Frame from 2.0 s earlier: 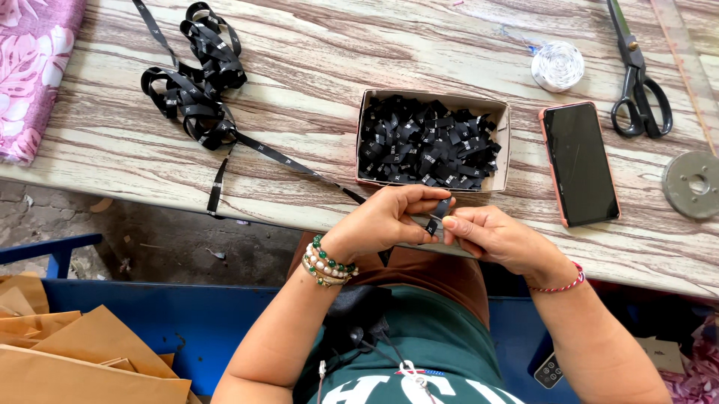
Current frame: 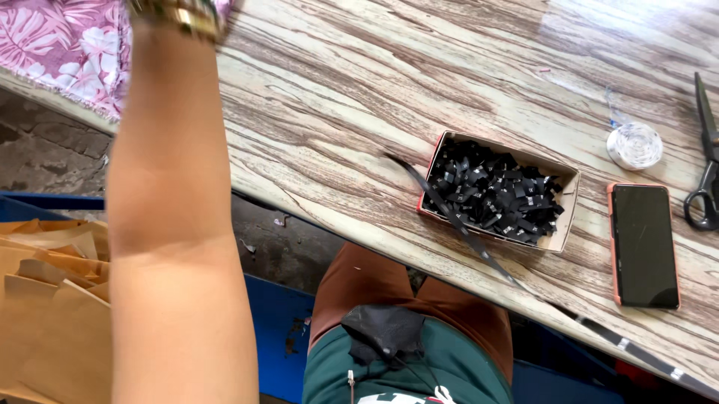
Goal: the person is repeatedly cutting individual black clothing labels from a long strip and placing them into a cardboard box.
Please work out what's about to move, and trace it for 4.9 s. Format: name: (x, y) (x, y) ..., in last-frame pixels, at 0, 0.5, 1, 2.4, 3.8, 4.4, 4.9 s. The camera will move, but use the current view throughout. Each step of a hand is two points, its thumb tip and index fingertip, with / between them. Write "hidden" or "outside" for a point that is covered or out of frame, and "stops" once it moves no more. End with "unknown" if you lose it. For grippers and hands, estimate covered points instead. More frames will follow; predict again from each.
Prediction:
long black label strip: (483, 252) (191, 83) (218, 81) (469, 253) (466, 269) (466, 273) (491, 261)
small red thread snips: hidden hidden hidden (505, 261) (479, 269) (477, 272) (530, 275)

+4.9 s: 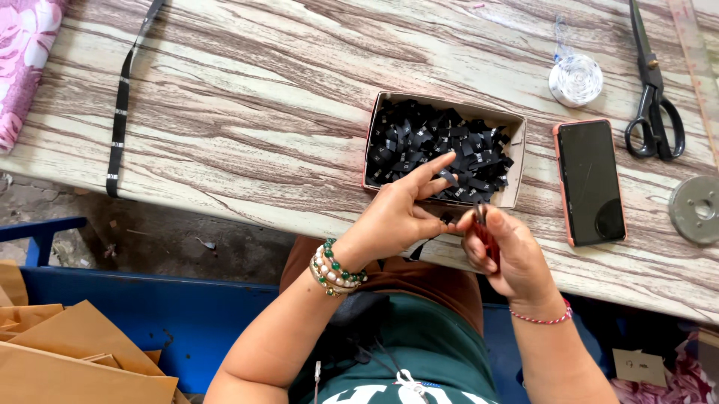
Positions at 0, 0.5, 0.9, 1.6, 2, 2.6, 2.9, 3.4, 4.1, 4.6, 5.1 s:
long black label strip: (443, 221) (442, 212) (443, 229) (439, 239) (439, 241) (440, 241) (441, 241) (446, 237) (454, 221) (446, 227) (442, 234)
small red thread snips: (484, 228) (483, 213) (491, 207) (457, 241) (456, 243) (456, 240) (454, 237) (471, 229) (486, 205) (499, 207) (461, 238)
left hand: (440, 232)/(453, 159) (440, 228)/(460, 165) (445, 242)/(461, 213) (435, 261)/(460, 212) (434, 259)/(459, 211) (434, 259)/(461, 211) (437, 257)/(461, 211) (444, 250)/(467, 198) (448, 233)/(470, 177) (451, 244)/(460, 214) (440, 253)/(461, 208)
right hand: (487, 213)/(461, 223) (458, 212)/(459, 208) (472, 208)/(468, 208) (461, 224)/(464, 265) (461, 226)/(463, 265) (458, 221)/(469, 266) (458, 227)/(463, 265) (478, 223)/(470, 251) (463, 210)/(464, 209) (495, 212)/(480, 219) (467, 224)/(472, 268)

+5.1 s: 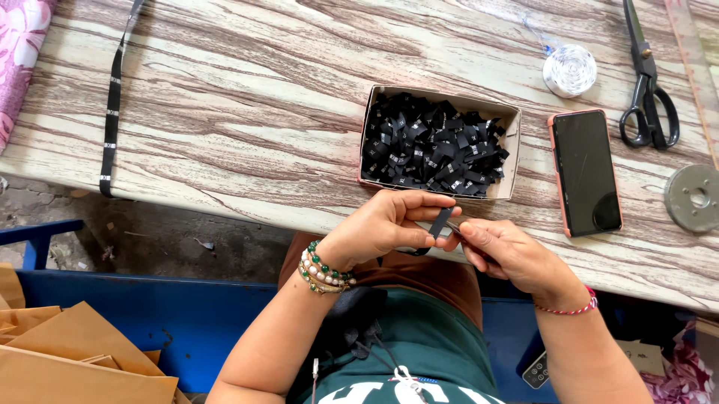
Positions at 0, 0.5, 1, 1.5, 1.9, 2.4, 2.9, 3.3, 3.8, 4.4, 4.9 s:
small red thread snips: (457, 229) (452, 227) (452, 233) (446, 239) (449, 232) (445, 230) (482, 229) (480, 212) (495, 212) (456, 233) (462, 230)
left hand: (437, 244)/(457, 199) (433, 250)/(459, 201) (432, 250)/(457, 202) (433, 248)/(455, 199) (432, 249)/(456, 201) (433, 248)/(458, 202) (438, 219)/(450, 155) (446, 232)/(466, 159) (444, 242)/(461, 211) (440, 250)/(461, 206) (437, 252)/(460, 206)
right hand: (463, 215)/(469, 259) (458, 212)/(469, 256) (458, 223)/(469, 262) (450, 236)/(453, 264) (455, 225)/(452, 255) (450, 224)/(448, 252) (485, 210)/(467, 234) (456, 218)/(456, 212) (497, 209)/(477, 219) (466, 224)/(476, 265) (470, 219)/(468, 256)

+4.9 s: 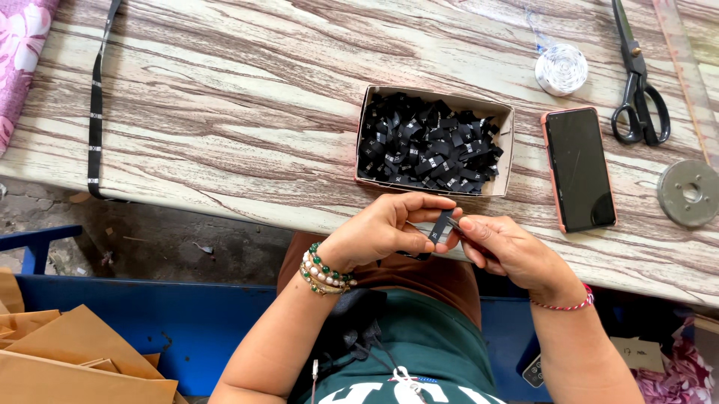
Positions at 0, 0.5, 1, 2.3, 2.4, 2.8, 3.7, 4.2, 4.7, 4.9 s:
long black label strip: (438, 230) (439, 231) (440, 234) (444, 212) (449, 210) (426, 215) (426, 218) stops
small red thread snips: (457, 227) (450, 232) (450, 230) (475, 202) (486, 186) (465, 191) (443, 218) (437, 229) (442, 219) (441, 219)
left hand: (433, 248)/(455, 203) (436, 250)/(458, 202) (436, 250)/(459, 205) (439, 226)/(459, 171) (440, 229)/(456, 185) (426, 230)/(438, 199) (424, 239)/(442, 190) stops
right hand: (465, 216)/(464, 252) (449, 223)/(465, 262) (454, 224)/(455, 256) (453, 209)/(456, 203) (460, 197)/(462, 194) (450, 204)/(443, 175) (450, 202)/(460, 248) (438, 217)/(459, 257) (442, 204)/(461, 253) (441, 206)/(461, 253)

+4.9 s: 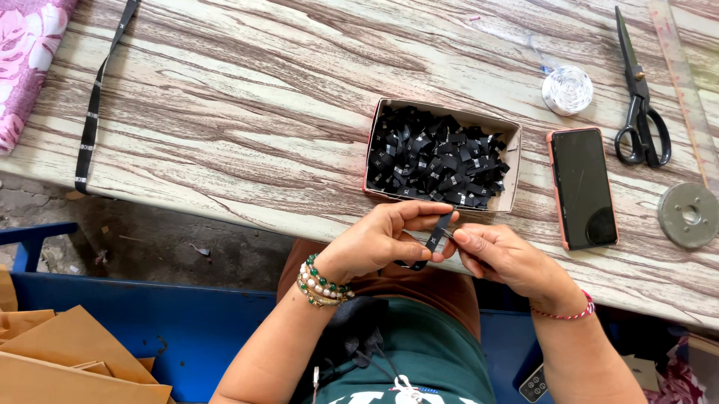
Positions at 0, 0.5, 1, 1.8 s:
right hand: (452, 222)/(470, 268) (448, 232)/(461, 266) (456, 219)/(474, 269) (460, 228)/(458, 258)

